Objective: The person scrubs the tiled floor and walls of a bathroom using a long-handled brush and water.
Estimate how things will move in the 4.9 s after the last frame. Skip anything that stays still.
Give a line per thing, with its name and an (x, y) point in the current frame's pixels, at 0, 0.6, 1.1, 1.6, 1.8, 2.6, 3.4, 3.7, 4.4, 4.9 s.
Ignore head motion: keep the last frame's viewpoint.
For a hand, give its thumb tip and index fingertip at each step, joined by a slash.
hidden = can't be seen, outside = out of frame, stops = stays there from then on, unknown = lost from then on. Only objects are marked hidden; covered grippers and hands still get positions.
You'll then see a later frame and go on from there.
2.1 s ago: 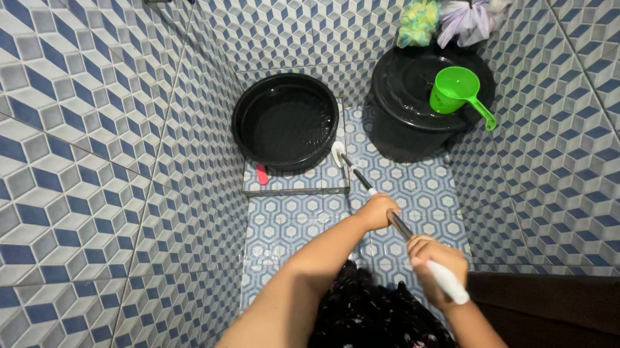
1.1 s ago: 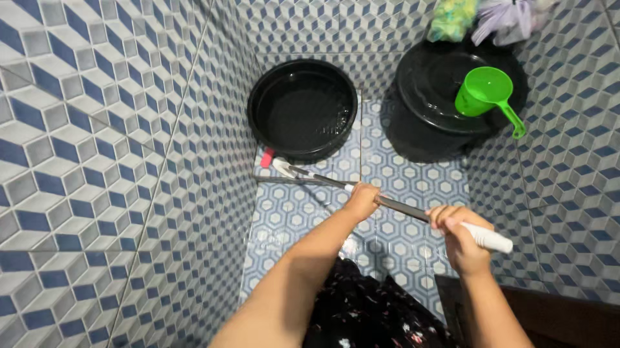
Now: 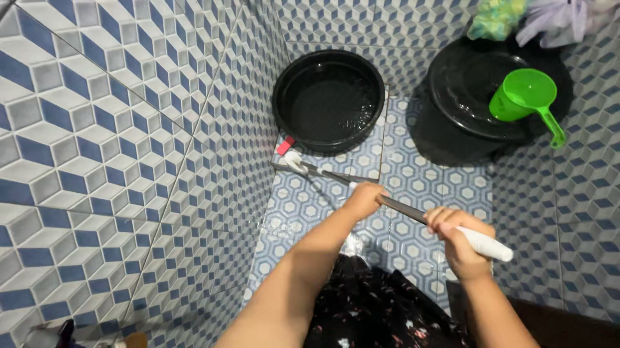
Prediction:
long-handled scrub brush with white grip: (395, 205) (380, 196) (362, 207) (358, 209) (350, 208) (374, 211) (379, 212) (423, 236) (471, 266) (394, 237)
left hand: (380, 199)/(388, 196) (373, 190)/(372, 188) (361, 200)/(363, 199) (356, 200)/(353, 203) (350, 198)/(344, 203) (367, 208)/(368, 206) (374, 203)/(371, 204) (404, 228)/(404, 225) (453, 248)/(454, 248) (378, 224)/(384, 221)
right hand: (445, 228)/(442, 238) (410, 222)/(410, 226) (376, 238)/(379, 247) (387, 240)/(390, 244) (375, 241)/(378, 243) (400, 233)/(401, 244) (404, 239)/(403, 246) (474, 276)/(468, 290) (533, 329)/(519, 330) (431, 274)/(428, 281)

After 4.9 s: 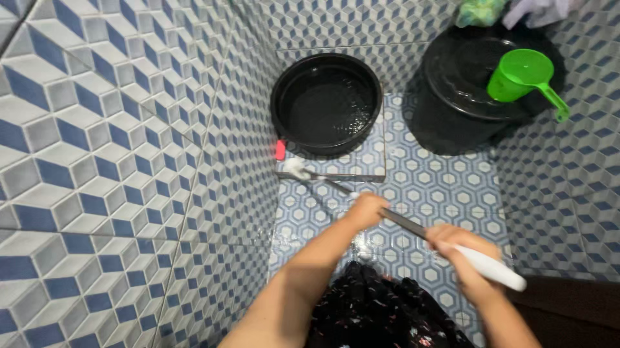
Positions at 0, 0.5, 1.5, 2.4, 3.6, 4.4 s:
long-handled scrub brush with white grip: (399, 220) (461, 213) (292, 219) (278, 228) (273, 217) (271, 224)
left hand: (381, 213)/(386, 208) (446, 206)/(446, 203) (302, 196)/(300, 194) (286, 200)/(285, 200) (283, 202)/(286, 200) (280, 202)/(280, 198)
right hand: (441, 247)/(439, 254) (525, 246)/(515, 255) (291, 271)/(298, 265) (272, 284)/(280, 275) (266, 262)/(270, 249) (259, 265)/(261, 259)

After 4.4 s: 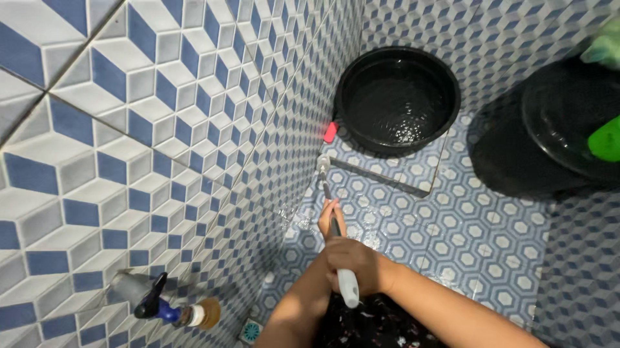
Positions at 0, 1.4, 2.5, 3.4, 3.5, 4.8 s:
long-handled scrub brush with white grip: (335, 227) (434, 254) (422, 248) (450, 250) (464, 253) (389, 223)
left hand: (339, 202)/(339, 198) (432, 237)/(437, 231) (416, 232)/(418, 227) (444, 236)/(445, 230) (457, 240)/(460, 235) (388, 211)/(391, 206)
right hand: (332, 275)/(338, 271) (430, 296)/(435, 293) (431, 297)/(435, 289) (465, 286)/(478, 292) (480, 289)/(497, 297) (394, 258)/(396, 251)

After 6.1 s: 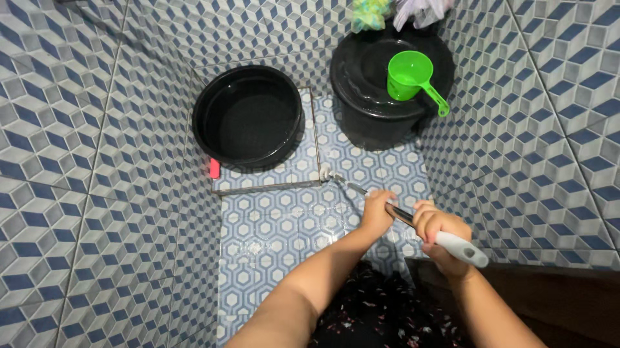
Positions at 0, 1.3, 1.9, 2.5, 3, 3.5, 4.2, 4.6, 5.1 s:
long-handled scrub brush with white grip: (401, 215) (368, 118) (370, 166) (371, 209) (345, 148) (328, 100) (367, 200) (363, 208) (336, 136)
left hand: (394, 205)/(393, 200) (360, 119)/(360, 117) (374, 165)/(366, 168) (373, 210)/(366, 207) (343, 154)/(345, 153) (329, 114)/(332, 112) (369, 202)/(365, 200) (363, 208)/(360, 206) (335, 143)/(337, 140)
right hand: (425, 246)/(435, 242) (380, 128)/(379, 125) (381, 181)/(388, 181) (381, 235)/(386, 240) (343, 160)/(348, 158) (320, 101)/(325, 100) (369, 226)/(376, 223) (362, 232)/(369, 232) (330, 150)/(336, 148)

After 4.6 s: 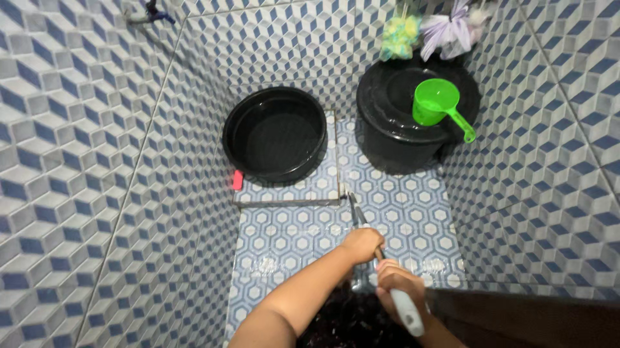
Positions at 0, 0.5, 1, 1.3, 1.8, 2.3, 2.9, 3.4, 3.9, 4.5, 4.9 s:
long-handled scrub brush with white grip: (379, 254) (356, 173) (361, 142) (400, 189) (421, 283) (432, 293) (446, 293) (416, 213) (398, 228) (398, 235) (401, 241)
dark brown wooden door: (533, 319) (533, 319) (533, 319) (533, 319) (533, 319) (533, 319) (533, 319) (533, 319) outside outside outside
left hand: (379, 250)/(375, 247) (355, 178)/(357, 174) (365, 147)/(366, 144) (404, 186)/(395, 184) (411, 270)/(408, 267) (424, 286)/(420, 281) (437, 288)/(428, 279) (418, 209)/(423, 213) (401, 235)/(400, 236) (399, 238)/(401, 242) (395, 243)/(404, 239)
right hand: (376, 286)/(382, 288) (348, 191)/(355, 189) (360, 156)/(364, 145) (412, 204)/(414, 206) (438, 323)/(442, 328) (447, 322)/(451, 335) (458, 316)/(457, 327) (463, 235)/(476, 222) (484, 256)/(498, 255) (377, 230)/(385, 241) (390, 252)/(390, 262)

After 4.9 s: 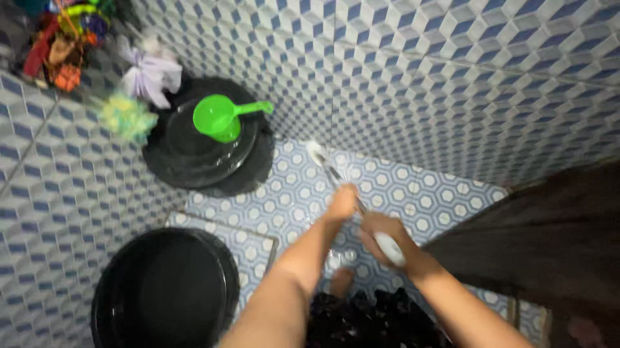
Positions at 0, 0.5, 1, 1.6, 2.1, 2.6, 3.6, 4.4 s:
long-handled scrub brush with white grip: (359, 206) (402, 214) (426, 225) (416, 209) (459, 164) (453, 176) (474, 246) (510, 249)
left hand: (358, 203)/(358, 194) (389, 209)/(387, 205) (422, 226)/(422, 224) (406, 212)/(405, 209) (406, 152)/(417, 147) (452, 172)/(449, 165) (484, 260)/(496, 261) (522, 278)/(530, 279)
right hand: (367, 238)/(375, 243) (409, 240)/(410, 238) (416, 243)/(426, 252) (424, 223)/(431, 233) (416, 155)/(426, 156) (420, 169)/(427, 166) (441, 255)/(441, 253) (482, 261)/(472, 256)

